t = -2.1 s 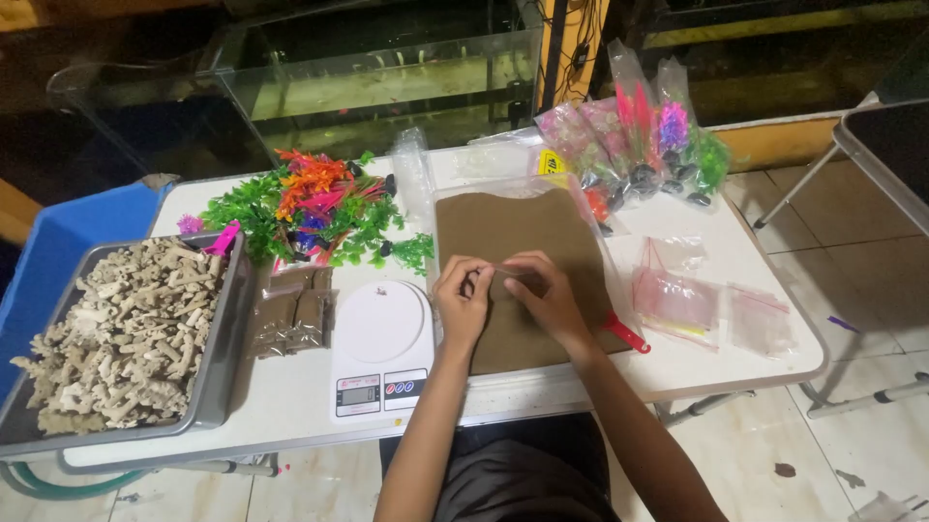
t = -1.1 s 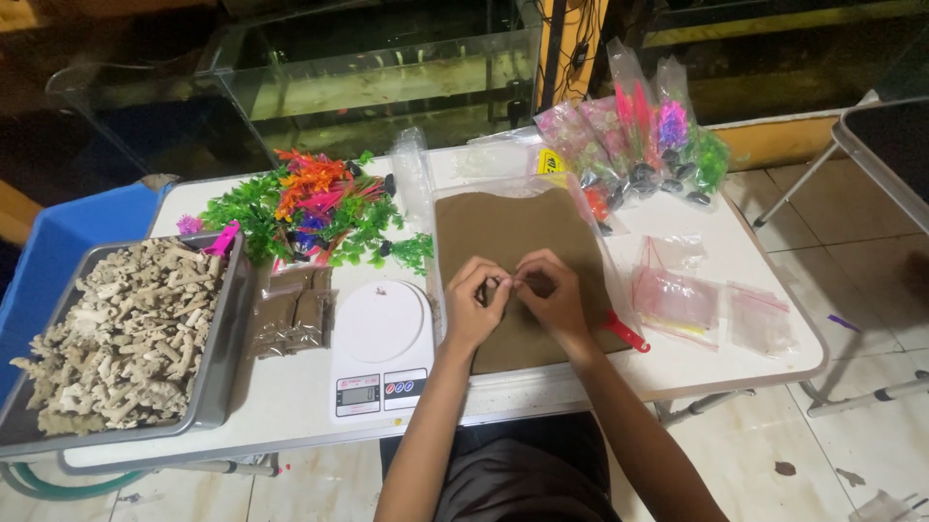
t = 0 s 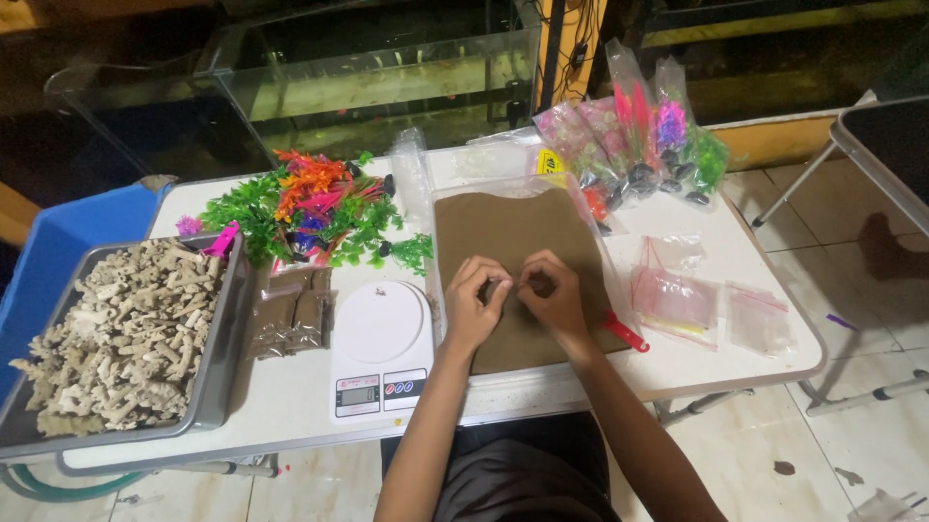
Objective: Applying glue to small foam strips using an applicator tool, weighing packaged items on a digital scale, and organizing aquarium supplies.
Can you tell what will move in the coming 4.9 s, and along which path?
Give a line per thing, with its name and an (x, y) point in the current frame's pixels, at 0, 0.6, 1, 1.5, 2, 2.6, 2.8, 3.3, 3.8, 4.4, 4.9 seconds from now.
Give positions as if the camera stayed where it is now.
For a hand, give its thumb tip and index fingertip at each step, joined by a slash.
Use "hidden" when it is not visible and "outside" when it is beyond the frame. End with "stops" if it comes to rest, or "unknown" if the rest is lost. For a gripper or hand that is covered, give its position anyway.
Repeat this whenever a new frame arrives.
small zip bag of brown powder: (509, 289) (510, 287) (510, 287) (507, 286) (515, 274) (505, 258) (448, 261) (361, 310) (365, 317) stops
left hand: (509, 279)/(508, 282) (502, 273)/(502, 273) (499, 271)/(500, 273) (491, 269)/(494, 269) (520, 287)/(506, 250) (509, 282)/(482, 243) (456, 278)/(411, 249) (374, 319)/(351, 300) (264, 361)/(263, 357) (240, 370)/(256, 372) (327, 358)/(305, 333)
right hand: (518, 288)/(523, 285) (526, 284)/(528, 282) (526, 284)/(528, 281) (524, 277)/(527, 275) (539, 263)/(541, 268) (548, 254)/(552, 248) (545, 255)/(549, 250) (538, 255)/(542, 252) stops

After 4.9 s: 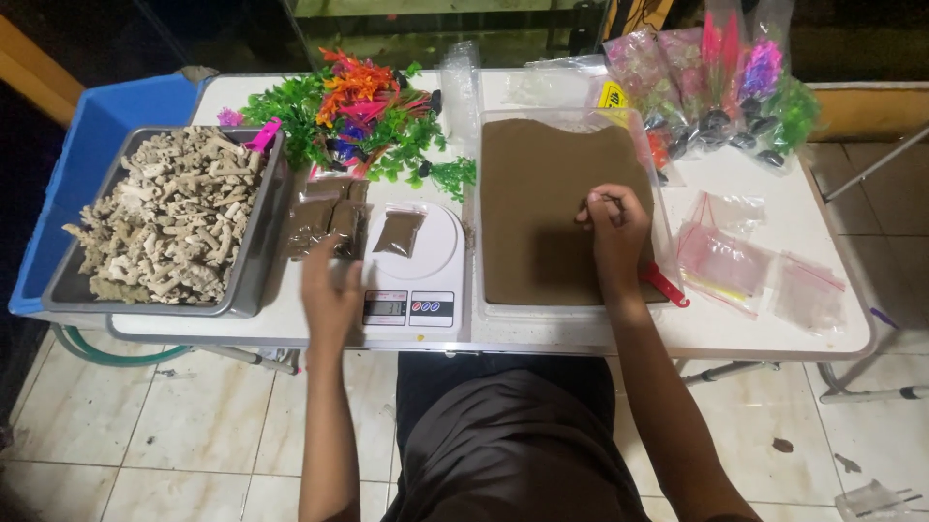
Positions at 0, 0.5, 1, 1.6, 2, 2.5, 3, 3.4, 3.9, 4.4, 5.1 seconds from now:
small zip bag of brown powder: (398, 232) (400, 229) (375, 201) (372, 177) (377, 187) stops
left hand: (357, 264)/(338, 236) (417, 252)/(397, 231) (382, 224)/(375, 209) (377, 183)/(374, 174) (374, 193)/(364, 183) (367, 197)/(363, 187) (373, 203)/(367, 193) (459, 238)/(460, 226) (430, 284)/(434, 261) (479, 312)/(488, 292) (492, 332)/(503, 305)
right hand: (591, 193)/(592, 192) (591, 193)/(592, 191) (590, 193)/(590, 192) (590, 192)/(589, 192) (589, 192)/(589, 193) (588, 193)/(587, 193) (588, 194)/(588, 193) (599, 200)/(600, 202) (728, 305)/(753, 279) (707, 310)/(723, 295) (762, 291)/(755, 294)

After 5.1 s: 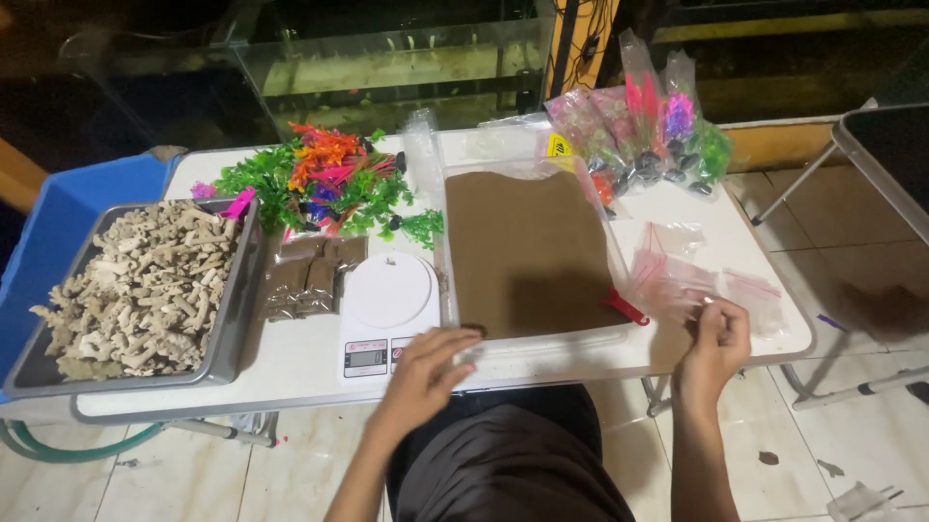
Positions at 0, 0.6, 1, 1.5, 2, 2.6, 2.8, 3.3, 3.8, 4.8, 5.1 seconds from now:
small clear zip bag: (695, 302) (507, 351) (509, 362) (487, 360) (507, 358) (509, 358) (503, 364) (488, 379) (473, 383) (474, 373) (475, 370)
left hand: (475, 367)/(483, 340) (493, 347)/(507, 343) (504, 353)/(508, 348) (512, 356)/(497, 350) (504, 355)/(506, 344) (515, 364)/(521, 337) (520, 373)/(523, 345) (510, 403)/(518, 354) (502, 394)/(510, 353) (504, 373)/(504, 343) (505, 377)/(505, 342)
right hand: (712, 303)/(707, 307) (532, 368)/(524, 385) (528, 364)/(519, 371) (514, 392)/(507, 359) (507, 389)/(499, 365) (502, 400)/(489, 366) (504, 406)/(493, 372) (499, 413)/(496, 393) (492, 416)/(478, 379) (489, 399)/(486, 380) (486, 392)/(489, 380)

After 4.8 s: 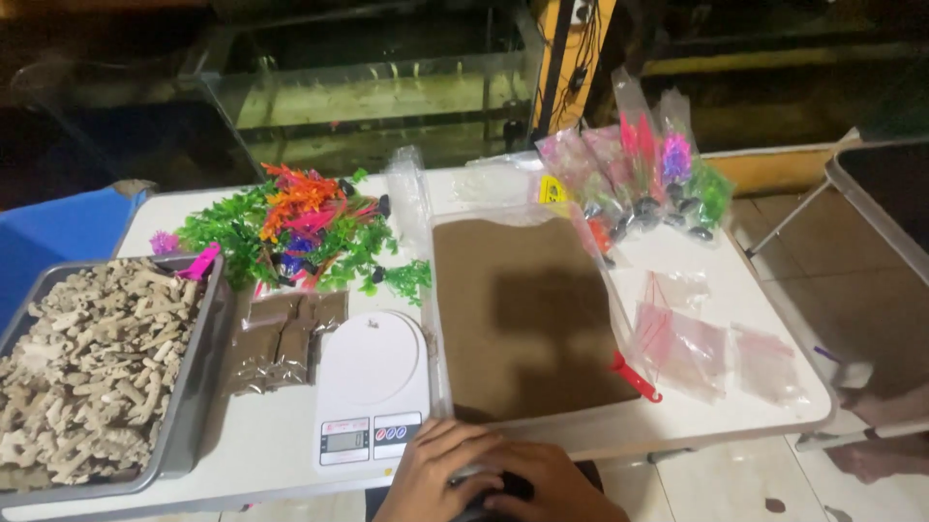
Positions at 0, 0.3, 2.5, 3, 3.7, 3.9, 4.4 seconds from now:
small clear zip bag: (469, 469) (469, 466) (507, 464) (484, 364) (495, 350) (495, 351) (492, 342)
red plastic scoop: (634, 378) (634, 378) (634, 378) (634, 378) (628, 374) (621, 361) (570, 347)
left hand: (504, 471)/(502, 432) (504, 474)/(503, 429) (529, 471)/(535, 450) (505, 377)/(490, 347) (524, 358)/(499, 319) (525, 360)/(500, 320) (516, 354)/(493, 316)
right hand: (487, 499)/(482, 472) (483, 497)/(486, 476) (532, 476)/(519, 494) (641, 380)/(674, 353) (642, 395)/(651, 380) (627, 374)/(628, 365) (587, 356)/(575, 346)

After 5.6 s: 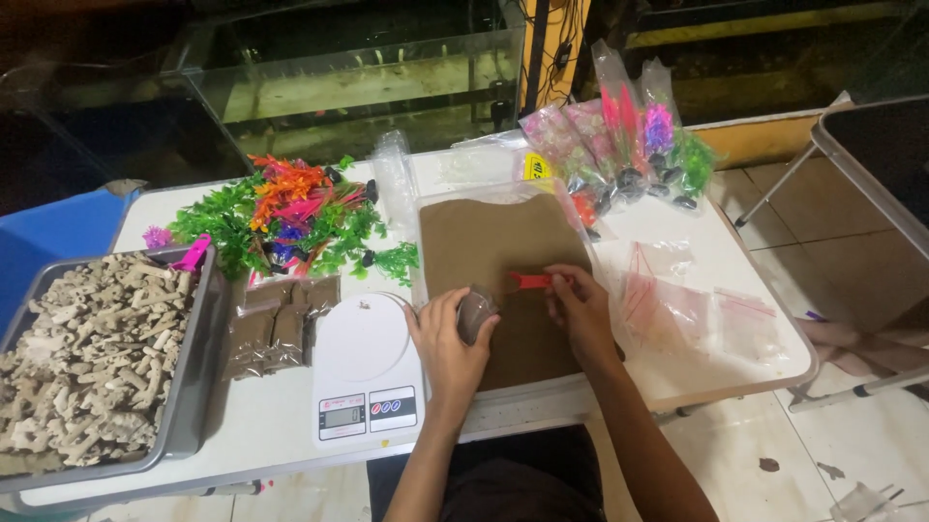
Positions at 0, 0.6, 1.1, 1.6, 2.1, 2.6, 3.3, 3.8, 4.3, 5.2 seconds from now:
red plastic scoop: (533, 280) (515, 293) (491, 299) (528, 276) (539, 286) (527, 292) (524, 283) (523, 290) (525, 297) (542, 278)
right hand: (556, 275)/(546, 272) (532, 294)/(525, 279) (520, 310)/(507, 301) (558, 278)/(546, 269) (554, 274)/(543, 271) (518, 293)/(511, 280) (538, 281)/(525, 276) (527, 291)/(516, 286) (527, 287)/(517, 288) (566, 265)/(548, 265)

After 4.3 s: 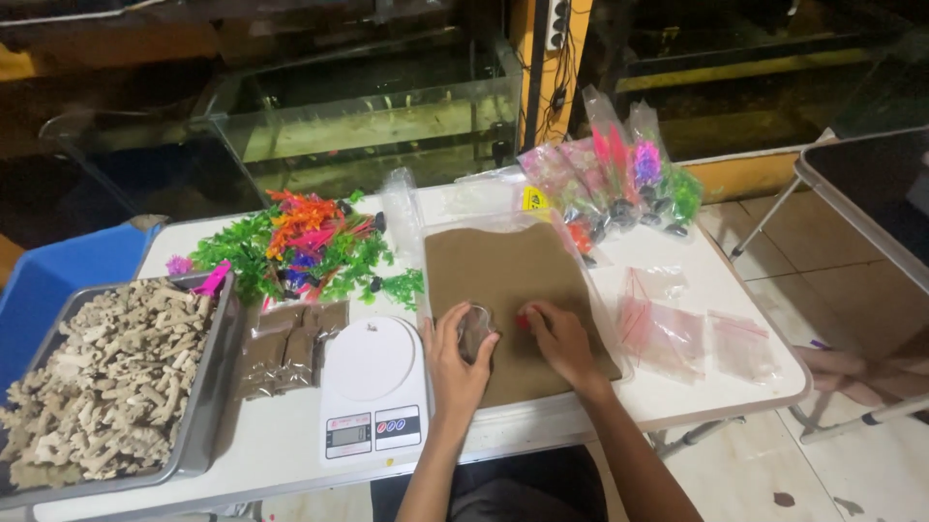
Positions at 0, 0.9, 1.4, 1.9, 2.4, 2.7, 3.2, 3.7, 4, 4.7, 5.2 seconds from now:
red plastic scoop: (525, 315) (541, 297) (494, 323) (499, 319) (529, 302) (546, 301) (539, 303) (536, 304) (528, 319) (545, 301) (534, 310)
right hand: (528, 308)/(519, 309) (565, 287)/(548, 287) (520, 325)/(503, 327) (528, 319)/(509, 318) (563, 293)/(544, 293) (578, 292)/(558, 293) (568, 292)/(550, 294) (547, 302)/(538, 296) (535, 309)/(520, 318) (568, 290)/(549, 293) (555, 298)/(535, 302)

